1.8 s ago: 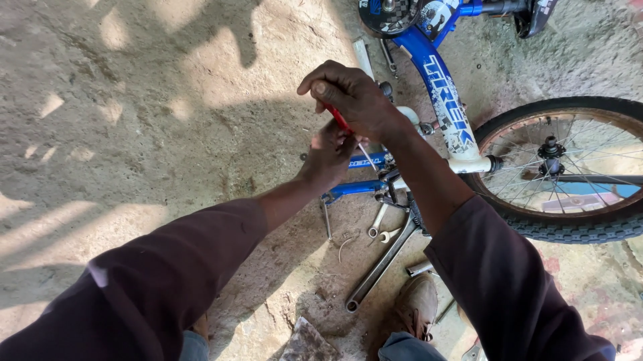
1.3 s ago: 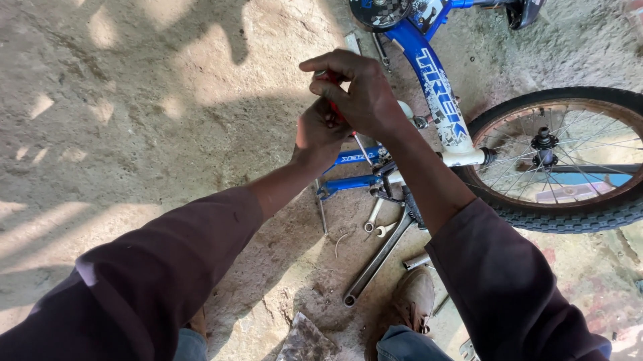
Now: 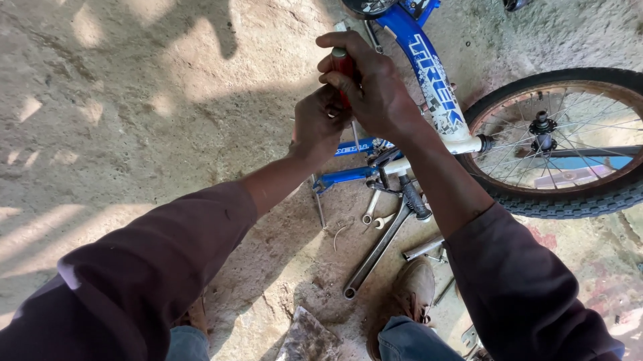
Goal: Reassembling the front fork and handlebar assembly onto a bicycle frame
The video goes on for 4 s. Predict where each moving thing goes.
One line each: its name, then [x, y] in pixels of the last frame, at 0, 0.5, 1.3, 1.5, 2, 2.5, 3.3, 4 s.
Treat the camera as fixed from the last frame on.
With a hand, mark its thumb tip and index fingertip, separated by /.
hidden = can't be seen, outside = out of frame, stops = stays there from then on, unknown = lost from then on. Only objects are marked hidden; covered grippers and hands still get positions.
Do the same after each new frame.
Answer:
slim red-handled screwdriver: [348, 102] [346, 107] [346, 108] [348, 108] [336, 107] [333, 117] [341, 119] [356, 118]
left hand: [351, 116]/[350, 116] [355, 119]/[350, 116] [355, 120]/[348, 114] [357, 121]/[354, 121] [349, 120]/[347, 108] [351, 119]/[352, 113] [358, 126]/[358, 120] [362, 133]/[362, 126]
right hand: [333, 76]/[321, 43] [328, 82]/[317, 50] [326, 82]/[316, 50] [332, 82]/[317, 53] [312, 86]/[311, 50] [318, 75]/[302, 67] [314, 80]/[305, 70] [342, 79]/[337, 54]

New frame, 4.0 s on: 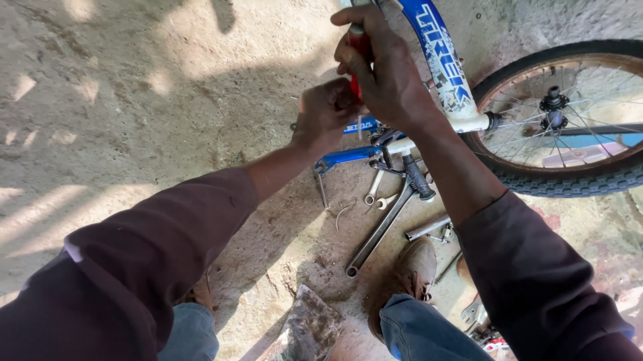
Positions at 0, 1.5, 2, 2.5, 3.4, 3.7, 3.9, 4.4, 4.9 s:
slim red-handled screwdriver: [358, 92] [468, 127] [398, 84] [358, 199] [355, 261] [331, 314] stops
long screwdriver with chunky red handle: [318, 172] [318, 172] [318, 172] [318, 172] [307, 186] [332, 131] [366, 98] [365, 96] [357, 93]
blue and white Trek bicycle frame with fork: [432, 30] [448, 23] [427, 33] stops
left hand: [365, 110]/[365, 102] [373, 131]/[365, 133] [367, 111]/[369, 116] [309, 186]/[313, 184] [295, 180]/[295, 177] [343, 130]/[341, 130] [352, 90]/[354, 112] [365, 111]/[360, 120] [360, 109]/[363, 117]
right hand: [343, 50]/[337, 22] [456, 76]/[458, 66] [385, 45]/[396, 18] [349, 168]/[348, 157] [350, 227]/[348, 233] [352, 195]/[337, 160] [396, 113]/[407, 99] [349, 72]/[358, 34] [335, 66]/[340, 23]

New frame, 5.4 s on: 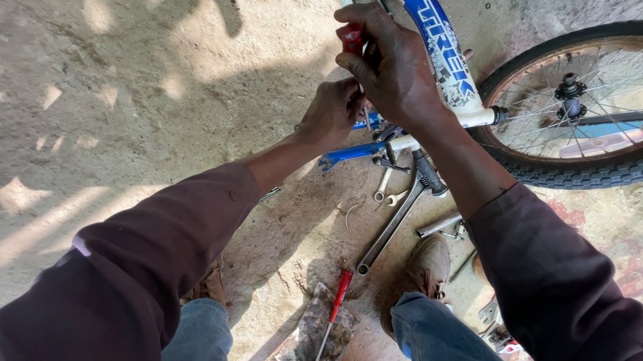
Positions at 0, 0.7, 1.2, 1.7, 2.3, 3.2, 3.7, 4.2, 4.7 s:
long screwdriver with chunky red handle: [362, 87] [342, 87] [352, 80] [354, 83] [345, 88] [351, 90] [356, 92] stops
left hand: [366, 100]/[366, 109] [355, 93]/[353, 101] [352, 79]/[356, 76] [353, 76]/[348, 82] [358, 92]/[351, 93] [363, 99]/[352, 92] [347, 85]/[340, 81] [354, 99]/[353, 78] [363, 97]/[354, 92]
right hand: [341, 61]/[341, 17] [300, 56]/[288, 27] [308, 48]/[314, 22] [317, 48]/[319, 30] [306, 56]/[303, 44] [313, 57]/[305, 43] [305, 64]/[306, 54] [326, 64]/[348, 47] [328, 66]/[358, 46]

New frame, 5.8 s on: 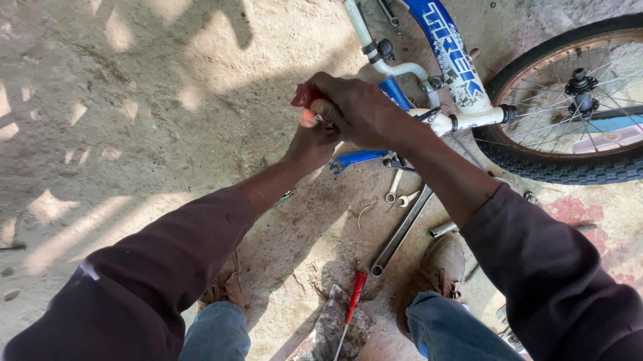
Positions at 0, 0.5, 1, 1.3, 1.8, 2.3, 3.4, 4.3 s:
long screwdriver with chunky red handle: [327, 118] [356, 229] [373, 233] stops
left hand: [342, 139]/[338, 148] [335, 130]/[337, 118] [341, 146]/[344, 121] [341, 149]/[343, 122] [341, 147]/[344, 119] [340, 148]/[343, 119] [392, 140]/[382, 111] [390, 136]/[380, 109]
right hand: [306, 106]/[306, 98] [347, 196]/[348, 190] [444, 124]/[459, 130] [453, 91]/[437, 128] [455, 111]/[431, 120] [442, 107]/[422, 125] [425, 105]/[428, 123] [435, 115]/[415, 119]

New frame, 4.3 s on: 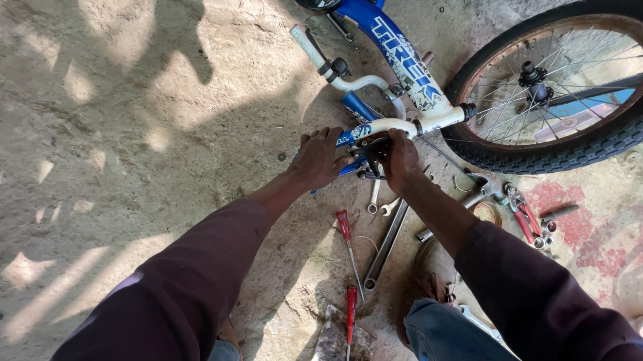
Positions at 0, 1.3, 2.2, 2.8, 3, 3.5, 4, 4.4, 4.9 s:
left hand: [353, 152]/[341, 128] [353, 153]/[343, 128] [321, 170]/[305, 143] [303, 176]/[285, 149] [302, 178]/[283, 151] [301, 178]/[281, 152] [298, 180]/[281, 157] [259, 166]/[261, 163] [267, 165]/[262, 157]
right hand: [393, 127]/[376, 133] [374, 147]/[372, 154] [374, 143]/[372, 147] [389, 148]/[383, 150] [380, 154]/[376, 154] [382, 151]/[380, 152] [399, 148]/[395, 151] [396, 163]/[394, 161] [415, 146]/[418, 147]

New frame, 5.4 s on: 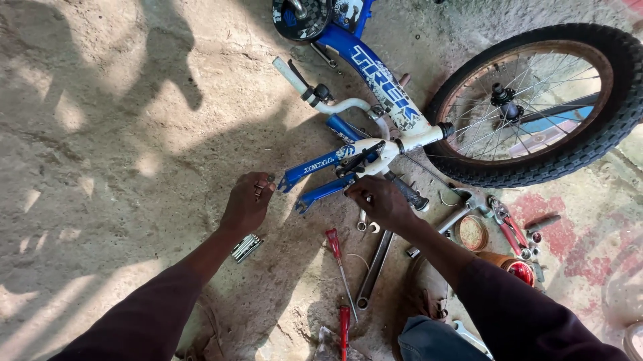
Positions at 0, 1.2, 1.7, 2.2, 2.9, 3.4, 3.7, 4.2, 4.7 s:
blue and white Trek bicycle frame with fork: [370, 66] [365, 64] [274, 36] [235, 34] [241, 19] [239, 35] [248, 41] [240, 64] [207, 53]
white handlebar with blue pad: [372, 118] [372, 118] [372, 118] [372, 118] [372, 118] [370, 127] [369, 120] [459, 73] [346, 92]
left hand: [271, 185]/[265, 178] [299, 172]/[295, 164] [253, 189]/[249, 174] [241, 187]/[233, 187] [263, 148]/[264, 146] [271, 158]/[253, 159] [284, 164]/[265, 157] [259, 178]/[217, 106] [245, 119]/[222, 97]
right hand: [353, 196]/[351, 192] [392, 130]/[422, 122] [308, 141]/[316, 102] [194, 125]/[207, 103] [238, 124]/[236, 76] [363, 153]/[372, 138] [380, 131]/[383, 131] [502, 134]/[500, 124] [405, 107]/[438, 119]

